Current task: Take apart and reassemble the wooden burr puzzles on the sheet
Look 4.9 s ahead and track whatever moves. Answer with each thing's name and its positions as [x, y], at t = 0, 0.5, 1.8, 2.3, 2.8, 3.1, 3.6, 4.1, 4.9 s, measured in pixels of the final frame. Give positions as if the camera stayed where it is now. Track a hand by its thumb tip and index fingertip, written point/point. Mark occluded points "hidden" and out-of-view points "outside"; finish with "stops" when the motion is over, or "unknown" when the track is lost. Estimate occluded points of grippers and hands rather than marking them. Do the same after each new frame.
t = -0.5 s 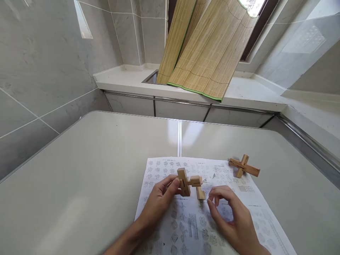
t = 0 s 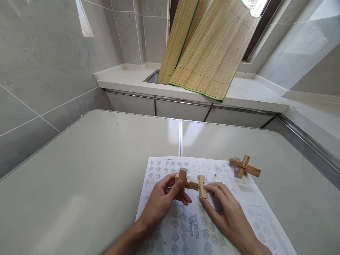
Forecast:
light wooden notched block 1: [190, 185] [194, 198] [194, 207] [196, 209] [196, 208] [196, 210] [199, 217] [198, 216] [199, 213]
light wooden notched block 3: [182, 181] [189, 188] [186, 197] [187, 198] [187, 198] [188, 199] [189, 204] [189, 202] [203, 204]
light wooden notched block 2: [202, 187] [206, 194] [201, 200] [201, 201] [201, 200] [200, 202] [198, 206] stops
left hand: [185, 179]/[187, 181] [190, 185]/[196, 183] [206, 230]/[201, 191] [210, 236]/[202, 193] [210, 234]/[202, 192] [210, 233]/[206, 200] [210, 243]/[205, 196] [209, 243]/[204, 195] [191, 213]/[207, 194]
right hand: [203, 197]/[202, 192] [210, 205]/[206, 194] [205, 210]/[205, 209] [206, 209]/[204, 209] [207, 209]/[204, 204] [206, 215]/[202, 192] [207, 218]/[199, 198] [206, 215]/[201, 188] [204, 205]/[199, 206]

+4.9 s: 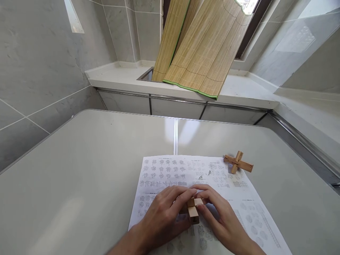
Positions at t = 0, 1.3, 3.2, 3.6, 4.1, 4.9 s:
light wooden notched block 1: [193, 212] [221, 166] stops
light wooden notched block 3: [197, 203] [221, 166] stops
light wooden notched block 2: [191, 203] [221, 164] stops
flat brown notched slat 1: [237, 162] [237, 162] [247, 161] [207, 180] [189, 196] [194, 205]
flat brown slotted slat 2: [240, 164] [240, 164] [249, 163] [206, 186] [190, 204] [196, 201]
flat brown notched slat 3: [235, 161] [235, 161] [244, 160] [207, 176] [193, 193] [190, 194]
left hand: [186, 212]/[200, 192] [183, 203]/[191, 193] [173, 182]/[175, 186] [185, 203]/[181, 180] [193, 226]/[184, 174] [202, 239]/[188, 178]
right hand: [198, 203]/[193, 205] [222, 172]/[226, 178] [254, 163]/[250, 166] [221, 188]/[216, 188] [202, 199]/[196, 205] [197, 208]/[200, 223]

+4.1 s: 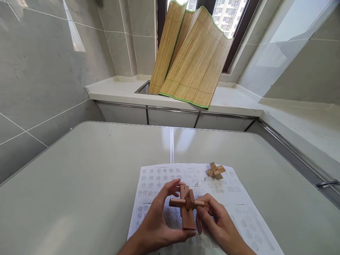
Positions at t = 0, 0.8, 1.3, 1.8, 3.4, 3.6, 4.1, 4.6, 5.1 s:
flat brown notched slat 1: [186, 203] [190, 212] [191, 214] [192, 215] [192, 213] [174, 192] [147, 170] [149, 177] [149, 174]
flat brown slotted slat 2: [187, 211] [192, 207] [192, 207] [192, 207] hidden [181, 222] [188, 205] [188, 204] [189, 207]
flat brown notched slat 3: [190, 200] [187, 201] [186, 199] [189, 198] hidden [179, 216] [188, 201] stops
left hand: [191, 233]/[181, 182] [199, 246]/[185, 186] [201, 241]/[191, 188] [204, 244]/[192, 190] outside/[187, 187] [178, 213]/[170, 172] [155, 177]/[141, 160] [153, 183]/[149, 166] [165, 190]/[168, 186]
right hand: [198, 206]/[193, 213] [194, 215]/[197, 230] [191, 214]/[188, 224] [193, 216]/[189, 222] unknown

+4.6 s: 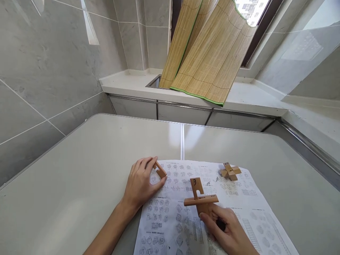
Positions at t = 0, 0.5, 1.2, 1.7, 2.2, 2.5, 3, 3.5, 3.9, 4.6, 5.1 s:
flat brown slotted slat 2: [201, 200] [202, 204] [202, 212] [206, 216] [214, 214] [211, 211] [213, 206] [215, 208] [214, 207] [216, 213] [224, 207]
flat brown notched slat 3: [200, 197] [200, 199] [202, 208] [202, 208] [200, 202] [198, 199] [199, 198] [199, 198] [198, 197] [198, 202] [191, 192]
left hand: [163, 176]/[160, 159] [177, 184]/[180, 180] [191, 194]/[190, 204] [191, 193]/[194, 203] [190, 192]/[191, 202] [188, 189]/[188, 198] [189, 189]/[189, 198] [190, 190]/[191, 199] [189, 188]/[191, 195] [192, 193]/[190, 201] [185, 185]/[184, 193]
right hand: [199, 214]/[216, 232] [201, 217]/[216, 237] [214, 229]/[195, 200] [219, 223]/[203, 206] [218, 208]/[207, 203] [216, 202]/[205, 199] [216, 202]/[205, 198] [218, 204]/[208, 201] [215, 202]/[206, 201] [215, 207]/[200, 202] [221, 201]/[211, 196]

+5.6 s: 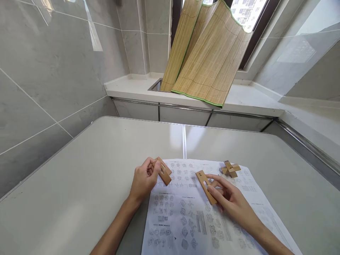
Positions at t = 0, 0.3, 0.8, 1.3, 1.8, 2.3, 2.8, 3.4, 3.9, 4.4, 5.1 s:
light wooden notched block 1: [230, 169] [230, 169] [230, 169] [230, 169] [230, 169] [211, 173] [203, 200] [203, 200] [204, 202] [196, 188] [202, 194]
light wooden notched block 3: [230, 169] [230, 169] [230, 169] [230, 169] [230, 169] [210, 170] [202, 194] [202, 194] [207, 195] [211, 196] hidden
light wooden notched block 2: [229, 168] [229, 168] [229, 168] [229, 168] [229, 168] [212, 169] [198, 189] [197, 188] [199, 188] [193, 180] [198, 185]
flat brown slotted slat 2: [207, 187] [179, 171] [167, 163] stops
left hand: [159, 162]/[155, 173] [152, 163]/[149, 171] [149, 163]/[148, 169] [153, 161]/[151, 166] [197, 187]/[196, 191] [198, 187]/[194, 183] [210, 211]/[206, 184] [213, 211]/[204, 186] [211, 215]/[207, 184] [204, 197]/[199, 177] [211, 206]/[204, 178]
right hand: [208, 184]/[203, 177] [180, 171]/[178, 167] [168, 161]/[169, 164] [222, 170]/[221, 169] [232, 176]/[236, 171] [220, 174]/[216, 173] [206, 198]/[199, 194] [202, 196]/[197, 194] [218, 189]/[196, 180] [215, 194]/[201, 184] [209, 194]/[203, 185]

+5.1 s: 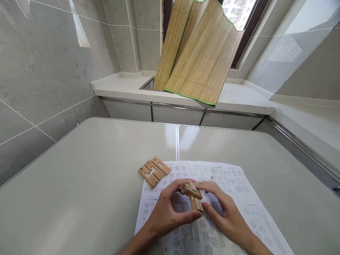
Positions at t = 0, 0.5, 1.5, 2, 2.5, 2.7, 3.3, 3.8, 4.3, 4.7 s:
light wooden notched block 1: [195, 201] [195, 200] [190, 197] [190, 198] [190, 196] [190, 196] [186, 203] [183, 207] [130, 203] [139, 199]
light wooden notched block 3: hidden hidden [198, 193] [198, 193] [198, 193] [198, 193] [193, 201] [190, 205] [134, 198] [144, 195]
light wooden notched block 2: [191, 191] [201, 193] [207, 196] [206, 196] [206, 197] [206, 197] [199, 203] [197, 205] [139, 195] [149, 191]
left hand: [204, 217]/[196, 184] [203, 220]/[196, 189] [193, 213]/[190, 185] [192, 213]/[191, 186] [191, 210]/[190, 186] [189, 209]/[190, 185] [199, 223]/[195, 185] [196, 222]/[194, 190] [144, 201]/[133, 183] [152, 194]/[138, 177]
right hand: [202, 201]/[196, 191] [208, 198]/[201, 195] [205, 182]/[204, 188] [204, 182]/[204, 187] [203, 181]/[203, 186] [204, 182]/[200, 179] [200, 189]/[191, 189] [199, 191]/[193, 189] [198, 193]/[193, 192] [198, 194]/[193, 193]

